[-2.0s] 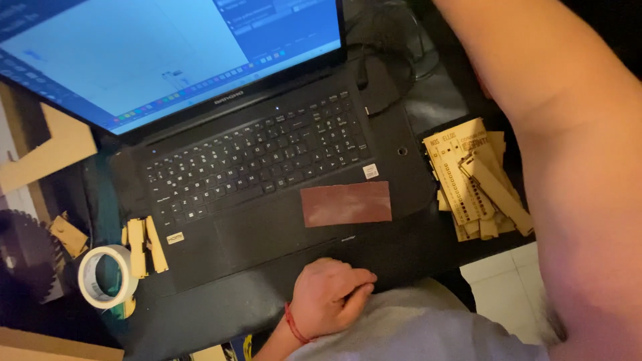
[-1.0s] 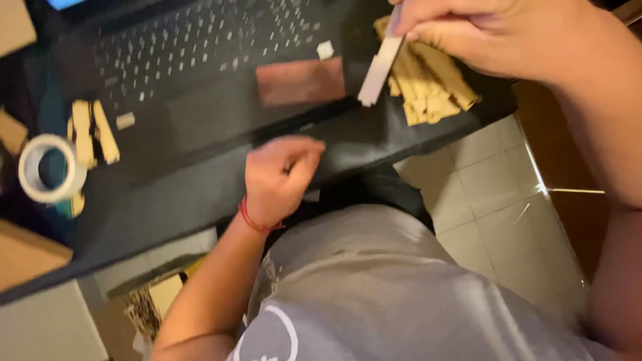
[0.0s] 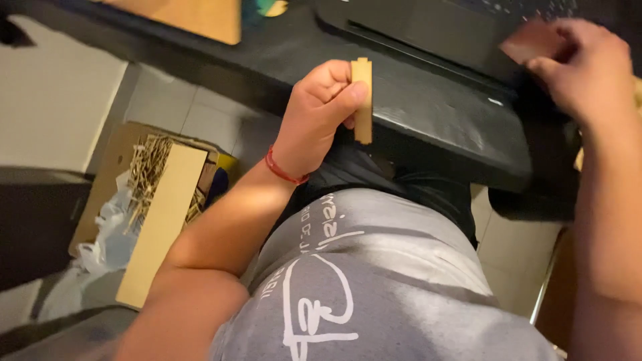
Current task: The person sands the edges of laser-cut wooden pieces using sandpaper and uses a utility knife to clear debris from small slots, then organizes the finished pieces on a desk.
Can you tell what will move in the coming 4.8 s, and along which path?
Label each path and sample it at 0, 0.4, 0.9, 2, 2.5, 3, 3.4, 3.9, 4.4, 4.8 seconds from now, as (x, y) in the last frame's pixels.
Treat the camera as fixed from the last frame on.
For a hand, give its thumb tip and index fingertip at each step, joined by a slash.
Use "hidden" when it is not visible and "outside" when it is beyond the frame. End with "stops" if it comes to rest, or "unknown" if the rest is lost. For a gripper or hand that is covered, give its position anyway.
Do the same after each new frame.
reddish-brown sandpaper sheet: (532, 42) (314, 81) (213, 98) (239, 152) (274, 132) (268, 100) (255, 137) (260, 132) (284, 128) (290, 157)
short notched wooden strip: (361, 100) (264, 95) (181, 109) (138, 116) (189, 121) (231, 133) (228, 130) (214, 128) (184, 110) (223, 119)
left hand: (364, 87)/(366, 87) (269, 86)/(259, 84) (192, 111)/(188, 111) (139, 108)/(130, 102) (190, 139)/(198, 141) (224, 141)/(227, 138) (231, 127)/(233, 124) (213, 130)/(217, 125) (178, 102)/(177, 109) (215, 110)/(232, 96)
right hand: (532, 66)/(548, 30) (312, 99)/(300, 58) (215, 111)/(183, 71) (250, 158)/(239, 149) (278, 125)/(263, 131) (271, 97)/(259, 92) (255, 118)/(227, 105) (269, 120)/(241, 98) (292, 120)/(282, 126) (284, 157)/(270, 163)

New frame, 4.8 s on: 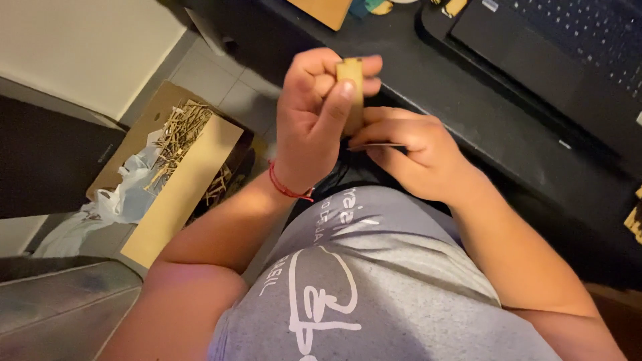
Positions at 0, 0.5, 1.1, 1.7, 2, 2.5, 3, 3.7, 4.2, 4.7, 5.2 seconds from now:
reddish-brown sandpaper sheet: (377, 146) (443, 126) (508, 157) (549, 231) (549, 234) (552, 226) (538, 215) (541, 214) (542, 214) (544, 214) (557, 211)
short notched wooden strip: (350, 92) (442, 60) (477, 121) (405, 52) (402, 46) (413, 51) stops
bunch of short wooden strips: (451, 6) (451, 6) (451, 6) (451, 6) (451, 6) (451, 6) (451, 6) outside outside outside outside
left hand: (344, 82)/(354, 75) (421, 49)/(403, 15) (441, 113)/(457, 104) (377, 32)/(383, 38) (373, 26)/(371, 38) (389, 23)/(382, 14) (421, 1)/outside outside outside outside outside
right hand: (372, 145)/(356, 148) (439, 116)/(423, 113) (513, 154)/(496, 145) (554, 226)/(544, 222) (553, 231)/(541, 227) (554, 222)/(543, 218) (543, 217)/(538, 209) (547, 215)/(543, 205) (546, 215)/(541, 204) (549, 214)/(540, 205) (557, 208)/(544, 202)

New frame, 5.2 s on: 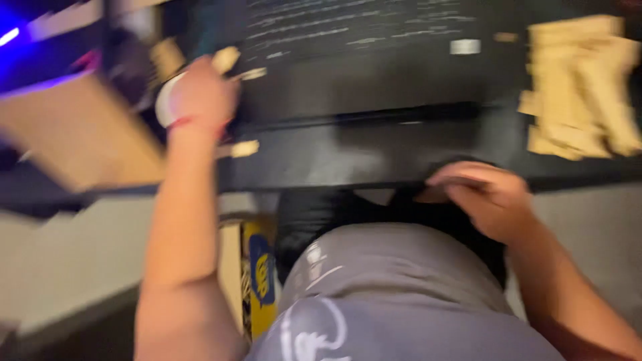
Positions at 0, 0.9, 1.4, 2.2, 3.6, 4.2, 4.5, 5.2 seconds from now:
reddish-brown sandpaper sheet: (451, 187) (441, 188) (451, 227) (435, 277) (514, 273) (513, 268) (519, 258) (450, 234)
short notched wooden strip: (238, 149) (238, 149) (238, 149) (238, 149) (238, 149) (238, 149) (238, 149) (253, 152)
bunch of short wooden strips: (228, 61) (176, 59) (386, 221) (388, 243) (468, 39) (464, 44) (436, 51) (436, 51)
left hand: (237, 80)/(215, 77) (188, 80)/(176, 70) (388, 229)/(400, 212) (392, 263)/(412, 241) (432, 56)/(435, 39) (435, 59)/(418, 45) (303, 56)/(280, 61) (248, 159)/(247, 145)
right hand: (450, 183)/(435, 185) (445, 182)/(428, 178) (433, 230)/(431, 233) (415, 275)/(422, 281) (510, 273)/(489, 275) (507, 265)/(491, 273) (519, 270)/(497, 251) (445, 235)/(443, 231)

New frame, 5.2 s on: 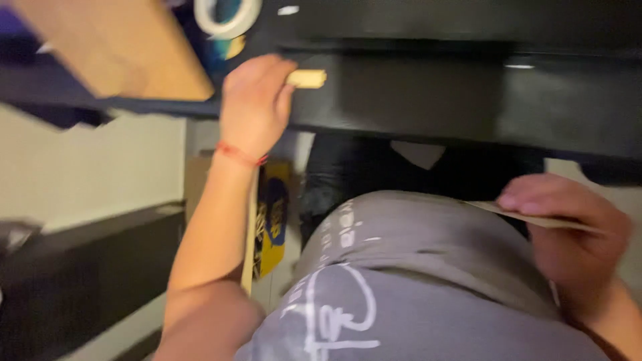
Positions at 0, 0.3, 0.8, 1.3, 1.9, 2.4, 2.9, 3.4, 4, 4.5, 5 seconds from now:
reddish-brown sandpaper sheet: (532, 218) (577, 224) outside outside outside outside outside outside outside outside outside
left hand: (293, 88)/(295, 69) (319, 100)/(337, 96) (487, 152)/(511, 168) outside outside outside outside outside outside outside outside
right hand: (526, 217)/(522, 212) (574, 217)/(562, 214) outside outside outside outside outside outside outside outside outside

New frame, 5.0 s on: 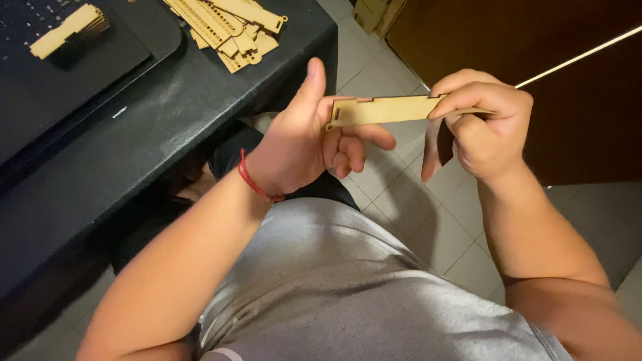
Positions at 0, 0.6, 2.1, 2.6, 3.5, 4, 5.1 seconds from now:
reddish-brown sandpaper sheet: (441, 135) (431, 148) hidden hidden (368, 117) hidden hidden
long wooden strip with eyelet and slot: (386, 110) (371, 103) (345, 88) (332, 77) (347, 77) (354, 83) (359, 98)
left hand: (316, 65)/(393, 121) (366, 123)/(365, 71) (353, 96)/(345, 102) (334, 83)/(331, 96) (340, 74)/(323, 88) (351, 83)/(341, 92) (361, 106)/(352, 107)
right hand: (452, 111)/(435, 114) (431, 133)/(418, 135) (362, 87)/(355, 74) (354, 85)/(352, 77) (380, 116)/(365, 107) (387, 105)/(375, 88) (382, 100)/(378, 96)

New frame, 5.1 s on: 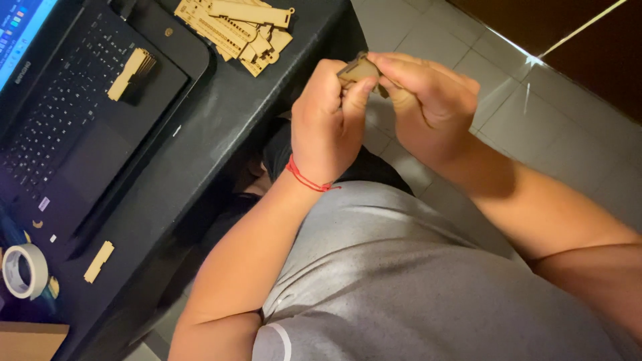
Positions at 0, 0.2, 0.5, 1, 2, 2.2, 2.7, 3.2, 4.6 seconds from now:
reddish-brown sandpaper sheet: hidden (396, 100) (414, 122) (438, 120) (425, 161) (419, 173) (414, 134) (417, 75) (402, 104)
long wooden strip with eyelet and slot: (363, 73) (369, 77) (356, 64) (328, 91) (336, 145) (347, 135) (347, 97) (348, 93) (379, 92)
left hand: (364, 81)/(359, 84) (365, 82)/(356, 90) (354, 70)/(340, 75) (312, 89)/(308, 88) (317, 162)/(328, 156) (324, 148)/(341, 154) (324, 135)/(336, 152) (347, 132)/(359, 156) (373, 140)/(391, 152)
right hand: (388, 69)/(380, 66) (401, 86)/(392, 81) (419, 118)/(409, 115) (413, 115)/(381, 81) (376, 101)/(351, 128) (357, 99)/(385, 124) (380, 55)/(396, 87) (434, 110)/(429, 112) (402, 172)/(399, 170)

